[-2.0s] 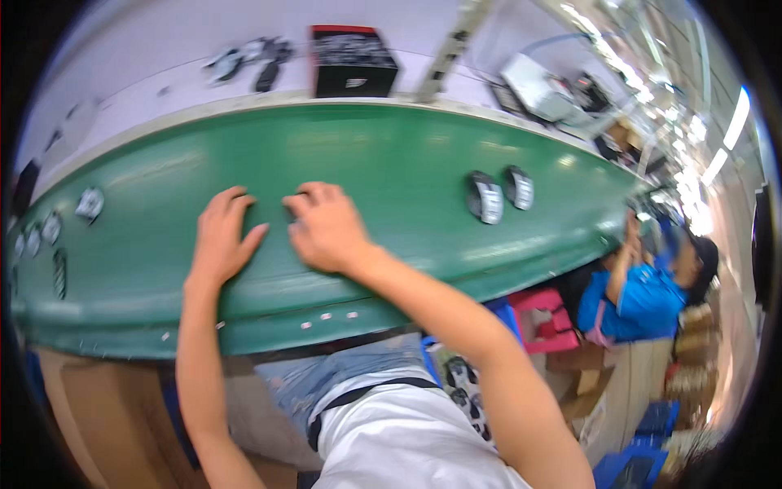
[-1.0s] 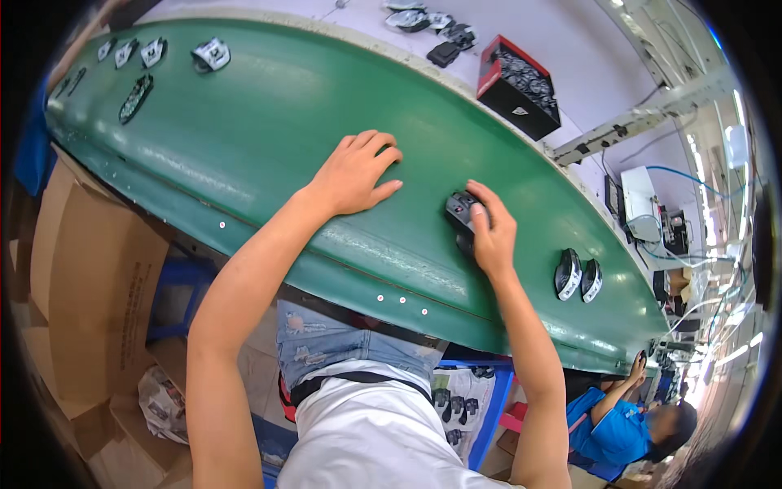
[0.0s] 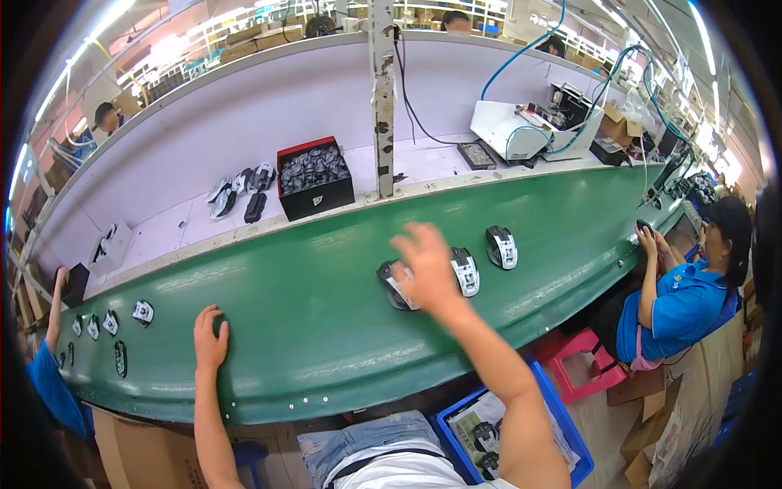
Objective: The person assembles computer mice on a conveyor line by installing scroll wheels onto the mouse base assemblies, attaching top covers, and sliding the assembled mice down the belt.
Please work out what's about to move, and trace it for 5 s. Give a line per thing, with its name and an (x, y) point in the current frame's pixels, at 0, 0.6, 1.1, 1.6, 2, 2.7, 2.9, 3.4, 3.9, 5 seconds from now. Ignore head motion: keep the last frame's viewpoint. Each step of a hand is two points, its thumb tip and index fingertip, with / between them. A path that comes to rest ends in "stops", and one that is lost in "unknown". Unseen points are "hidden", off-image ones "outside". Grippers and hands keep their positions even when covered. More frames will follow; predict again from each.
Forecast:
black and silver mouse: (397, 285) (397, 285) (412, 282) (417, 292) stops
black and silver mouse top cover: (143, 313) (143, 313) (154, 310) (226, 325) (230, 342) stops
mouse base with green circuit board: (120, 358) (120, 358) (120, 358) (120, 358) (120, 358) (218, 325) (235, 317) (233, 313) (238, 321) hidden
left hand: (223, 325)/(218, 315) (191, 322)/(179, 306) (167, 321)/(154, 312) (264, 341)/(247, 329) (174, 317)/(149, 301) (245, 337)/(235, 322) (257, 316)/(240, 295) (253, 319)/(237, 286) (258, 322)/(252, 288) unknown
right hand: (398, 265)/(398, 241) (483, 245)/(491, 222) (415, 289)/(417, 265) (341, 271)/(339, 240) (287, 279)/(280, 258) (323, 178)/(335, 165) (328, 179)/(339, 165) (332, 175)/(340, 168) (325, 178)/(335, 171) (269, 301)/(264, 289)

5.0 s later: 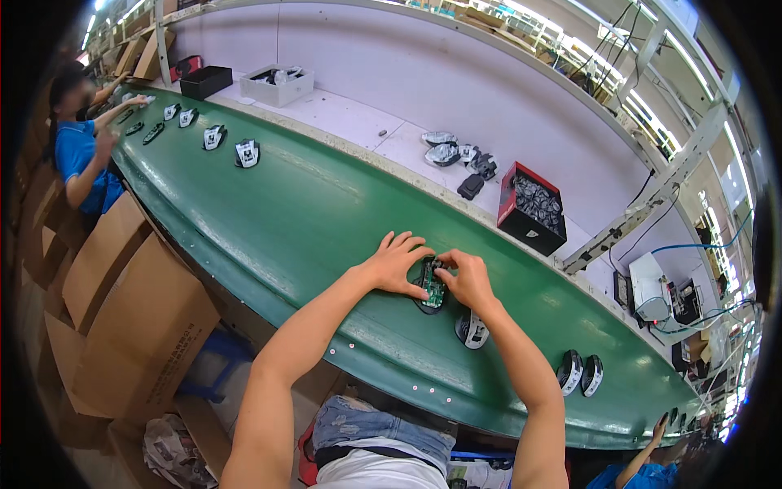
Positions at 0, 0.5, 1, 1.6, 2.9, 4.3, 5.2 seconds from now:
black and silver mouse top cover: (472, 328) (472, 328) (472, 328) (523, 321) (483, 310) (496, 316) (494, 317)
mouse base with green circuit board: hidden (435, 286) (439, 287) (472, 306) hidden hidden hidden
small black scroll wheel: (437, 263) (438, 262) (444, 265) (468, 287) hidden hidden hidden
right hand: (438, 272)/(442, 259) (442, 270)/(442, 257) (443, 274)/(446, 252) (514, 327)/(518, 309) (486, 326)/(486, 300) (489, 328)/(502, 296) (489, 318)/(495, 291)

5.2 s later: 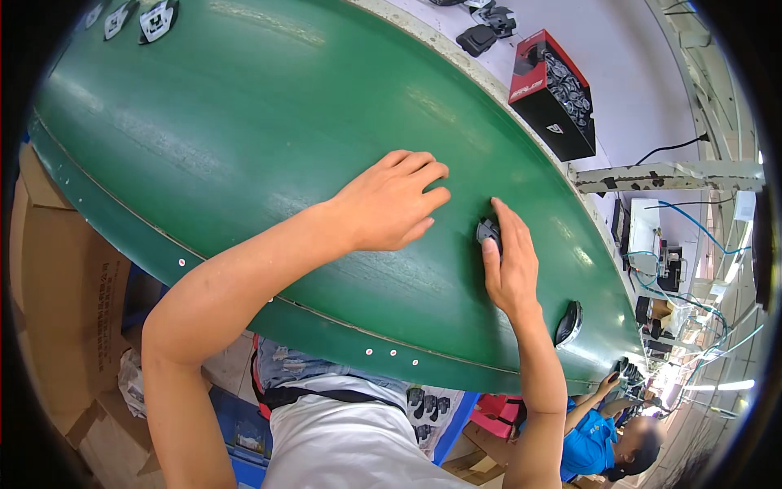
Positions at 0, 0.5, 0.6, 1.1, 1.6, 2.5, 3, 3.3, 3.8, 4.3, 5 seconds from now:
black and silver mouse top cover: (490, 237) (496, 248) (496, 248) (490, 244) (559, 313) stops
black and silver mouse top cover: (156, 21) (156, 21) (156, 21) (156, 21) (156, 21) (156, 21) (182, 21) (284, 46) (427, 134) (445, 142) (494, 249)
black and silver mouse top cover: (119, 20) (119, 20) (119, 20) (119, 20) (119, 20) (124, 16) (164, 3) (256, 3) (405, 69) (420, 81) (435, 105)
left hand: (423, 220)/(441, 196) (417, 220)/(438, 198) (420, 216)/(441, 195) (398, 189)/(412, 170) (341, 84)/(342, 56) (136, 13)/(110, 18) (189, 7)/(186, 12) (288, 26)/(274, 24) (406, 110)/(393, 83) (410, 116)/(407, 73) (449, 218)/(470, 189)
right hand: (484, 240)/(500, 203) (531, 230)/(532, 197) (549, 237)/(555, 207) (477, 253)/(498, 223) (467, 287)/(497, 256) (451, 291)/(471, 249) (462, 287)/(483, 249) (455, 285)/(474, 250) (459, 271)/(476, 242) (451, 256)/(466, 227) (446, 259)/(490, 215)

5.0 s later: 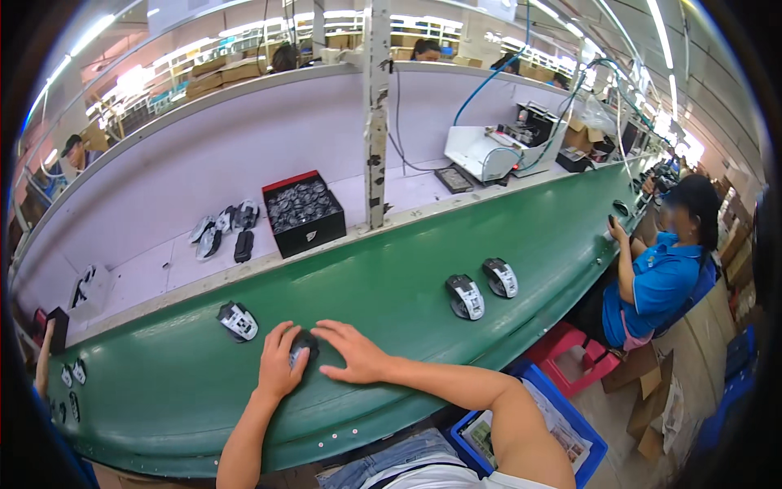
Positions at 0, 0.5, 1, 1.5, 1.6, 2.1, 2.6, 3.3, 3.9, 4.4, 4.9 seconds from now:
black and silver mouse top cover: (302, 351) (316, 367) (455, 393) (521, 464) (523, 462) (535, 411) (506, 413) (507, 406) (507, 406) hidden hidden
black and silver mouse top cover: (237, 322) (241, 321) (240, 321) (232, 321) (249, 337) (472, 438) (472, 433) (470, 430) (474, 424) hidden hidden
left hand: (304, 352)/(297, 330) (250, 325)/(234, 301) (244, 326)/(230, 304) (238, 320)/(219, 299) (253, 333)/(242, 305) (472, 435)/(476, 424) (484, 426)/(478, 420) (475, 443)/(489, 421) (493, 455)/(499, 441) (383, 431)/(396, 414) (315, 411)/(320, 403)
right hand: (325, 370)/(315, 329) (322, 386)/(311, 347) (463, 424)/(436, 372) (519, 481)/(514, 462) (521, 477)/(518, 457) (542, 419)/(535, 402) (513, 424)/(502, 408) (514, 425)/(521, 408) (528, 403)/(528, 394) (384, 440)/(357, 386) (309, 412)/(284, 358)

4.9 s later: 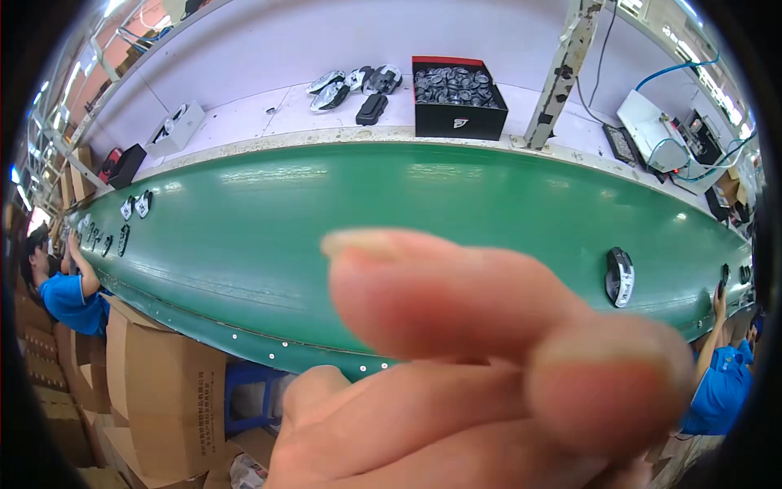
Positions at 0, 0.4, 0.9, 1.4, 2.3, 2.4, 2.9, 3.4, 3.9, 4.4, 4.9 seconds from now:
left hand: (430, 400)/(472, 416) (298, 397)/(327, 437) unknown
right hand: (399, 368)/(406, 262) (260, 349)/(258, 255) (218, 389)/(201, 298) (280, 407)/(252, 348) (303, 412)/(278, 372) (299, 410)/(276, 370) (349, 383)/(284, 344) (459, 259)/(455, 269) (452, 263)/(449, 249) (448, 283)/(450, 278) (445, 278)/(446, 272)

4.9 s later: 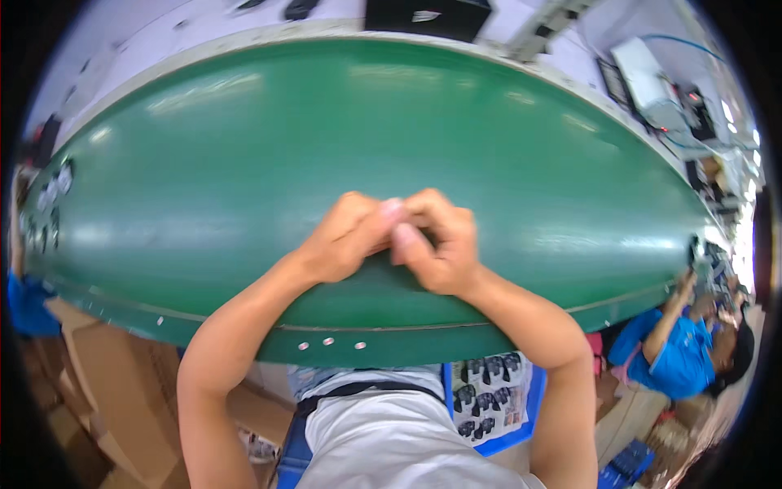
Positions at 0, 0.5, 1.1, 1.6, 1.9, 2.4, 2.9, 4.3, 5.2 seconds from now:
left hand: (393, 201)/(390, 255) (356, 185)/(346, 232) (354, 183)/(343, 226) (352, 181)/(341, 220) (359, 184)/(344, 219) (348, 164)/(335, 202) (357, 179)/(339, 208) (363, 183)/(362, 196) (369, 191)/(373, 189)
right hand: (393, 230)/(395, 220) (378, 217)/(376, 211) (376, 212)/(373, 205) (371, 211)/(370, 206) (375, 208)/(373, 204) (362, 211)/(361, 199) (360, 236)/(362, 220) (360, 229)/(360, 211) (363, 226)/(361, 202)

